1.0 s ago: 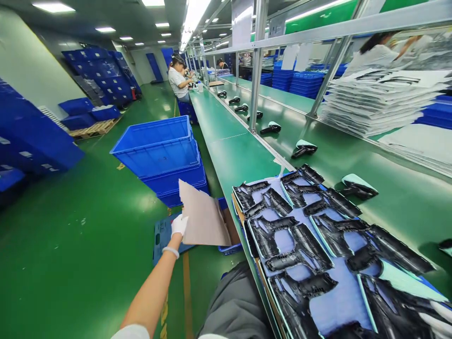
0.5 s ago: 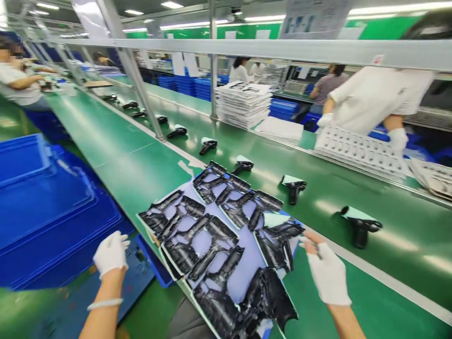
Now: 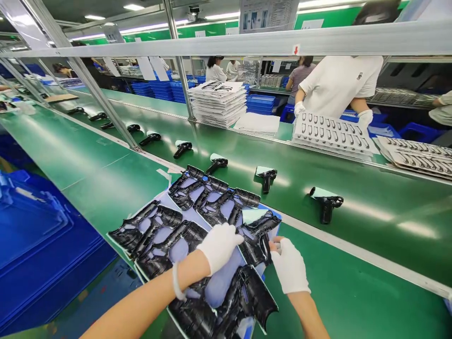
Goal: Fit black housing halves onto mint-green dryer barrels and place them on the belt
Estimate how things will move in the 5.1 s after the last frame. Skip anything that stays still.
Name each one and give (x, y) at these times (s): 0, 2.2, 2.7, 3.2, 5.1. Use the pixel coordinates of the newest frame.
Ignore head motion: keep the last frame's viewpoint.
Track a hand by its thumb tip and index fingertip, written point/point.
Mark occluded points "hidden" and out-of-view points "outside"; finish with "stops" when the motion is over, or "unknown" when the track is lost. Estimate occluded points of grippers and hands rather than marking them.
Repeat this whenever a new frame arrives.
black and mint dryer housing half: (249, 247) (217, 275) (227, 284) (250, 271) (257, 315)
black and mint dryer housing half: (263, 226) (236, 271) (242, 289) (254, 262) (270, 297)
left hand: (232, 242)/(239, 243) (215, 253)/(235, 233) outside/(249, 262) (238, 297)/(232, 237) outside/(239, 236)
right hand: (272, 242)/(272, 243) (252, 272)/(248, 251) unknown

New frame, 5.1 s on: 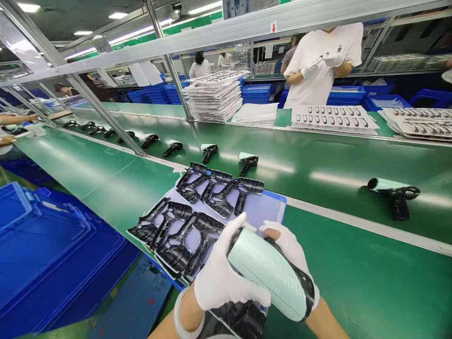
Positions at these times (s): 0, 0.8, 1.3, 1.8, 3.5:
black and mint dryer housing half: (267, 281) (252, 270) (256, 267) (287, 164) (257, 167)
black and mint dryer housing half: (277, 264) (267, 258) (264, 257) (287, 160) (257, 163)
black and mint dryer housing half: (219, 199) (219, 199) (219, 199) (220, 201) (221, 242)
black and mint dryer housing half: (247, 189) (247, 189) (247, 189) (247, 189) (242, 239)
left hand: (273, 312)/(244, 214) (273, 311)/(247, 217) (262, 263)/(251, 213) (209, 206)/(218, 203) (224, 221)/(237, 210)
right hand: (270, 232)/(264, 241) (280, 221)/(280, 217) (277, 246)/(276, 234) (290, 170)/(296, 176) (260, 241)/(257, 222)

